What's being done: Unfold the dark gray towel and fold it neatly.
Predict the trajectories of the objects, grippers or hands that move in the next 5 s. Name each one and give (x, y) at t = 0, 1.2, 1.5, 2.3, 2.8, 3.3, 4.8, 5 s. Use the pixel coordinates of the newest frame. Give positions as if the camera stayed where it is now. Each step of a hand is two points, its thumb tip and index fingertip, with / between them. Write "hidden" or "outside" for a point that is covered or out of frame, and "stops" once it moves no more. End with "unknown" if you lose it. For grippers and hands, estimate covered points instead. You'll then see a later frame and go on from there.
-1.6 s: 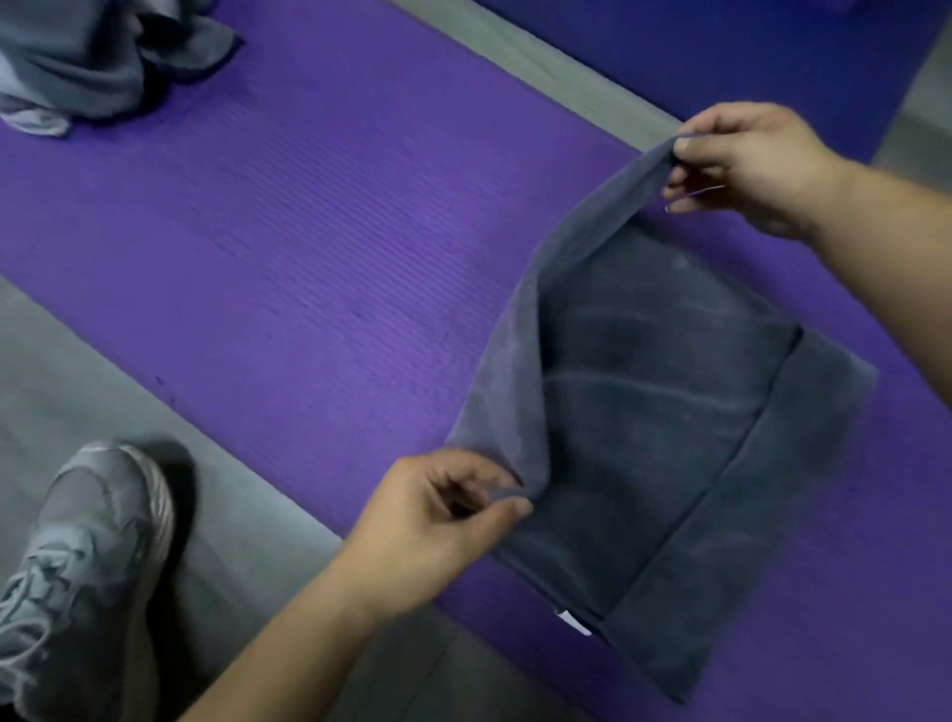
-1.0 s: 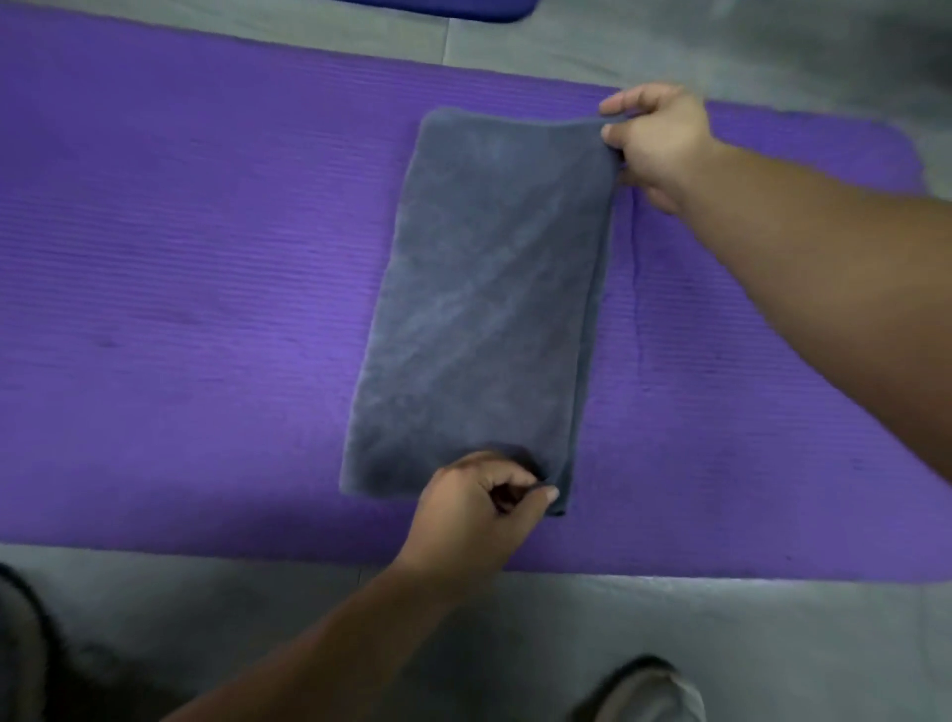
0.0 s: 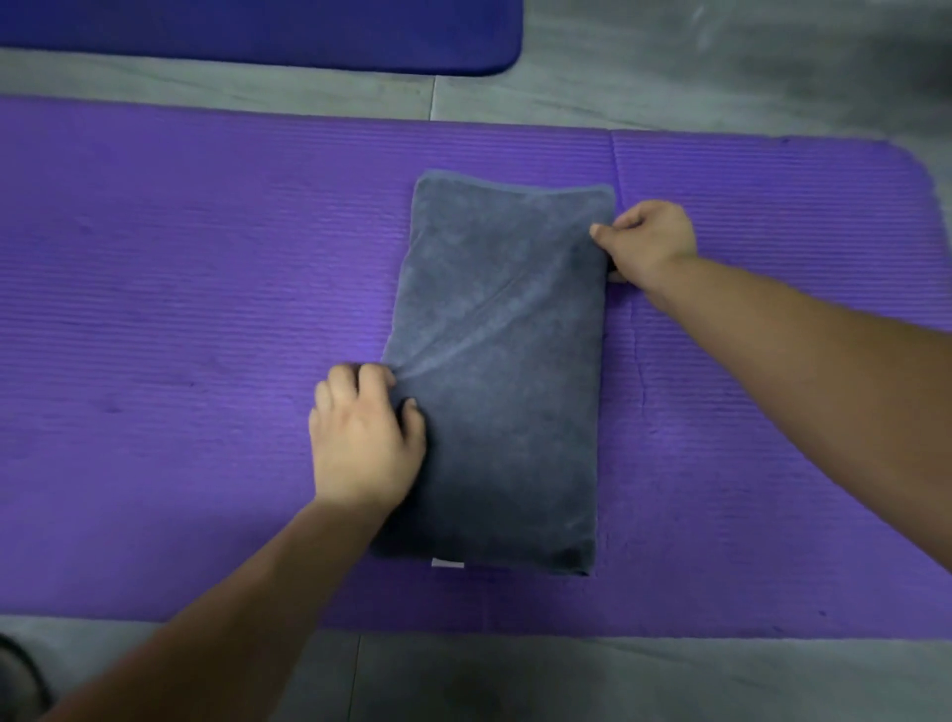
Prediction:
dark gray towel: (498, 372) (425, 351) (383, 354) (364, 349) (361, 377) (355, 387) (358, 377) (361, 379)
left hand: (406, 405)/(386, 387) (275, 285)/(255, 290) (242, 379)/(179, 392) (200, 394)/(193, 395) (168, 441)/(154, 455) (183, 393)/(137, 384) (237, 499)/(257, 453) (217, 495)/(238, 453)
right hand: (583, 221)/(609, 233) (476, 267)/(479, 242) (388, 248)/(400, 230) (489, 444)/(504, 457) (529, 481)/(550, 501) (514, 410)/(555, 407) (419, 512)/(432, 474) (454, 522)/(461, 476)

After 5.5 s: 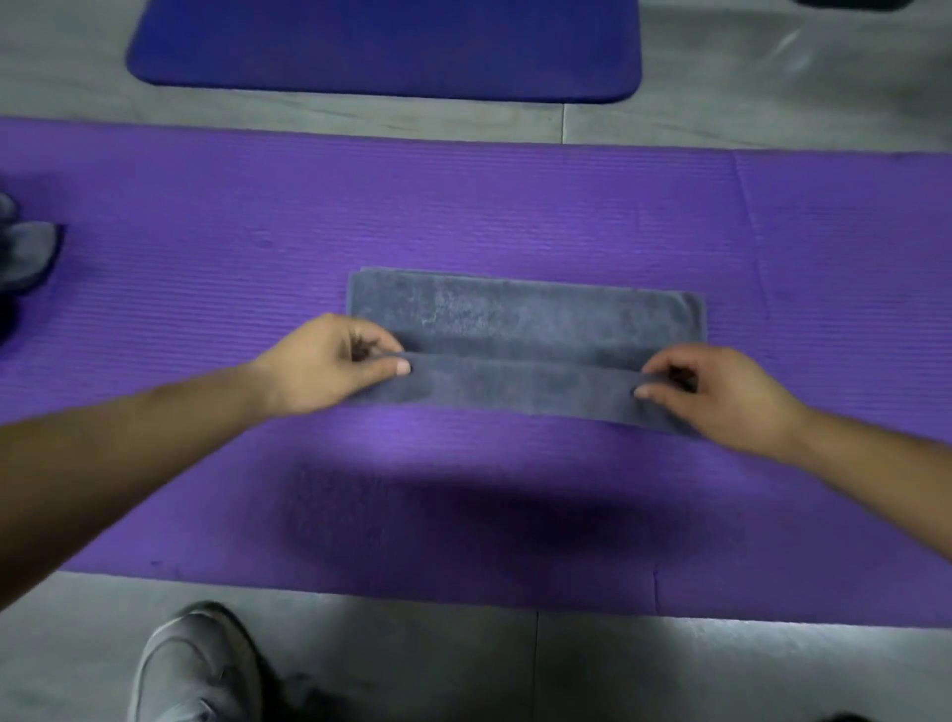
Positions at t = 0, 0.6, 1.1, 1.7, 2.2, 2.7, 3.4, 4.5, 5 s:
dark gray towel: (527, 350) (528, 329) (526, 334) (536, 288) (538, 275) (541, 276) (546, 268) (590, 265) (587, 266)
left hand: (414, 366)/(404, 375) (421, 291)/(398, 272) (410, 308)/(374, 300) (413, 243)/(387, 243) (505, 314)/(497, 262) (412, 285)/(387, 237) (404, 269)/(382, 278) (551, 293)/(545, 232) (548, 302)/(551, 243)
right hand: (637, 394)/(646, 391) (615, 303)/(638, 295) (622, 318)/(654, 307) (640, 260)/(665, 260) (525, 309)/(527, 265) (653, 293)/(658, 253) (468, 308)/(460, 261) (574, 268)/(586, 224) (574, 284)/(576, 246)

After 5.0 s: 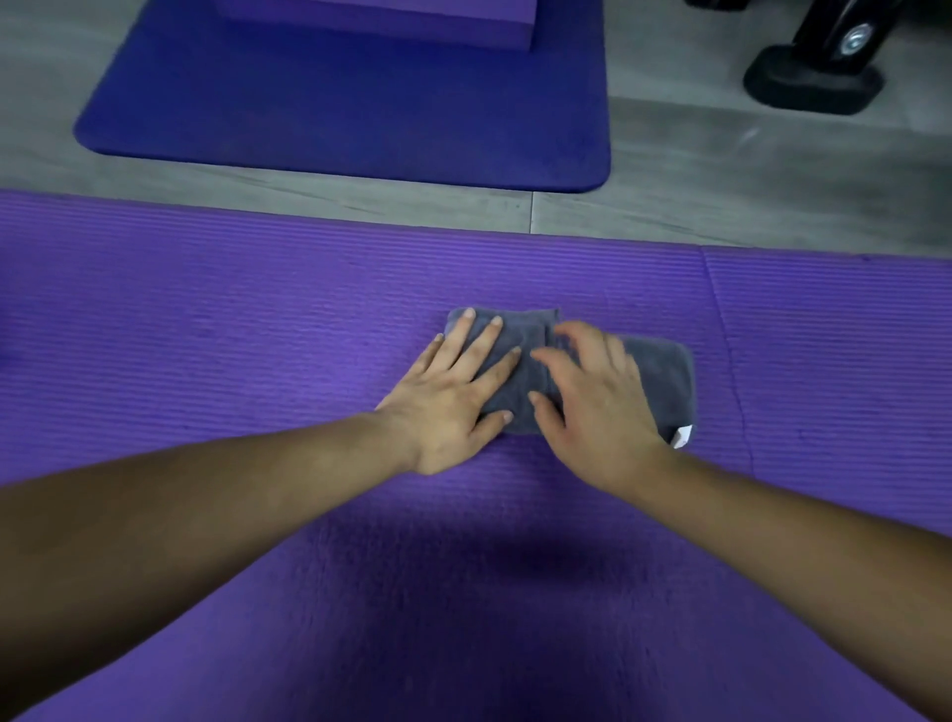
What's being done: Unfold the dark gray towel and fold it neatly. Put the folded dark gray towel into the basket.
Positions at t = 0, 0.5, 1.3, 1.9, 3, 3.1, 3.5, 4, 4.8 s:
dark gray towel: (550, 375) (558, 375) (655, 368) (662, 390) (615, 427) (568, 436) hidden hidden hidden
left hand: (508, 411)/(513, 345) (491, 363)/(458, 360) (629, 346)/(647, 334) (681, 360)/(621, 347) (617, 400)/(560, 381) (554, 405)/(504, 389) unknown
right hand: (536, 396)/(539, 353) (539, 412)/(533, 358) (654, 326)/(613, 353) (688, 381)/(685, 390) (681, 381)/(586, 400) (646, 383)/(547, 402) unknown

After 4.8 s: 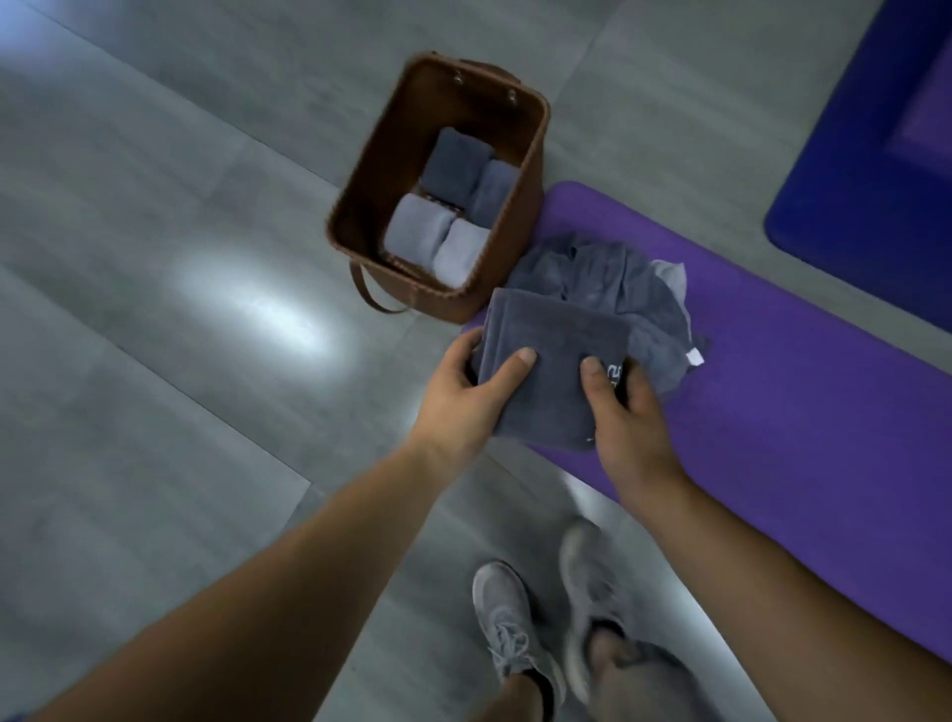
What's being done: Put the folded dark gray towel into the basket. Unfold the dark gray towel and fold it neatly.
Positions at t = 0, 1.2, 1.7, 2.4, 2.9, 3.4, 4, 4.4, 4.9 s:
dark gray towel: (553, 368) (456, 146) (457, 145) (453, 157) (450, 152) stops
left hand: (537, 352)/(512, 333) (440, 135)/(426, 151) (443, 142)/(428, 145) (440, 149)/(419, 153) (434, 148)/(405, 152) (427, 170)/(423, 151) (523, 255)/(531, 237) (571, 316)/(570, 298) (581, 342)/(575, 320)
right hand: (588, 357)/(589, 336) (469, 139)/(473, 145) (466, 142)/(471, 148) (460, 154)/(468, 159) (458, 153)/(469, 161) (450, 176)/(469, 155) (599, 343)/(621, 314) (614, 361)/(630, 344) (598, 339)/(609, 340)

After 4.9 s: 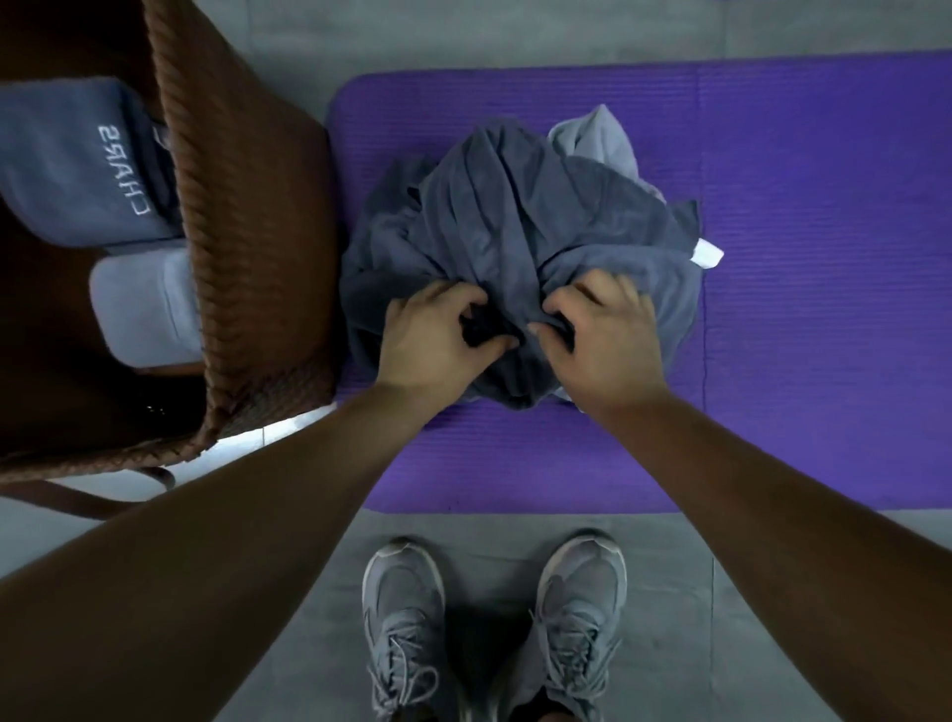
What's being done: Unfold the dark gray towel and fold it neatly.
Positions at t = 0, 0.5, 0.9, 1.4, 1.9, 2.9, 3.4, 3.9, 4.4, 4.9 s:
dark gray towel: (528, 246) (550, 272) (742, 278) outside outside outside outside outside outside outside
left hand: (513, 343)/(483, 310) (519, 316)/(481, 326) (784, 312)/(753, 368) outside outside outside outside outside outside outside
right hand: (537, 324)/(554, 313) (653, 306)/(680, 309) outside outside outside outside outside outside outside outside

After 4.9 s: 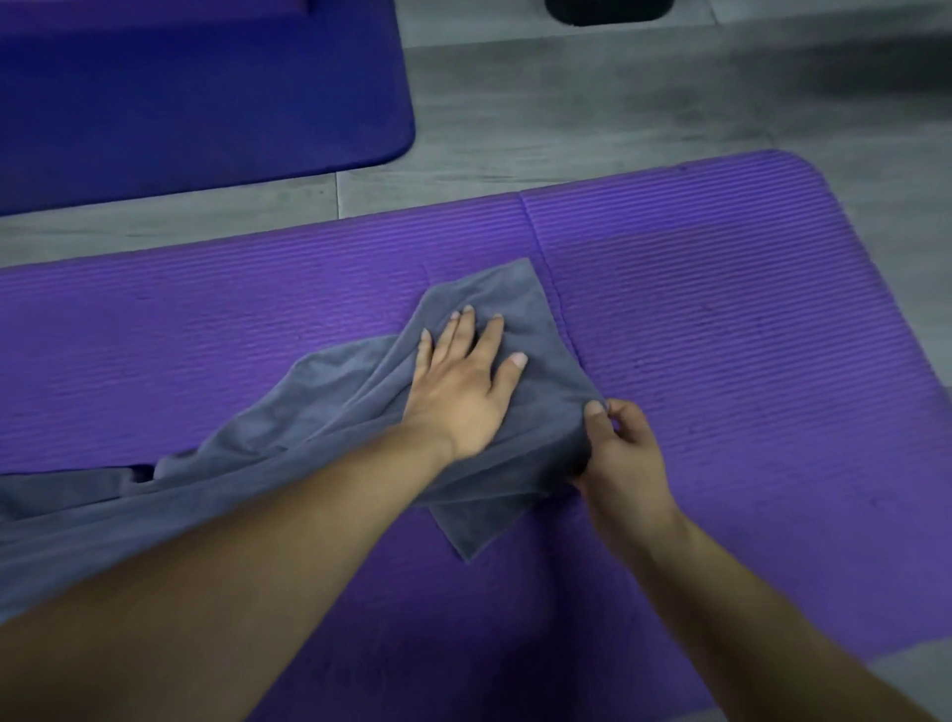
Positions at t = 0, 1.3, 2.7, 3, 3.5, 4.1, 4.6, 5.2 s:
dark gray towel: (350, 432) (377, 513) (319, 466) (299, 456) (219, 459) (197, 451) (183, 475) outside
left hand: (517, 353)/(495, 312) (385, 369)/(363, 347) (214, 341)/(211, 364) (176, 321)/(206, 346) (105, 327)/(163, 339) (37, 346)/(44, 356) outside outside
right hand: (589, 404)/(583, 414) (617, 499)/(653, 517) (302, 307)/(330, 313) (313, 285)/(336, 294) (121, 308)/(152, 323) (74, 320)/(104, 308) (84, 328)/(84, 333) outside

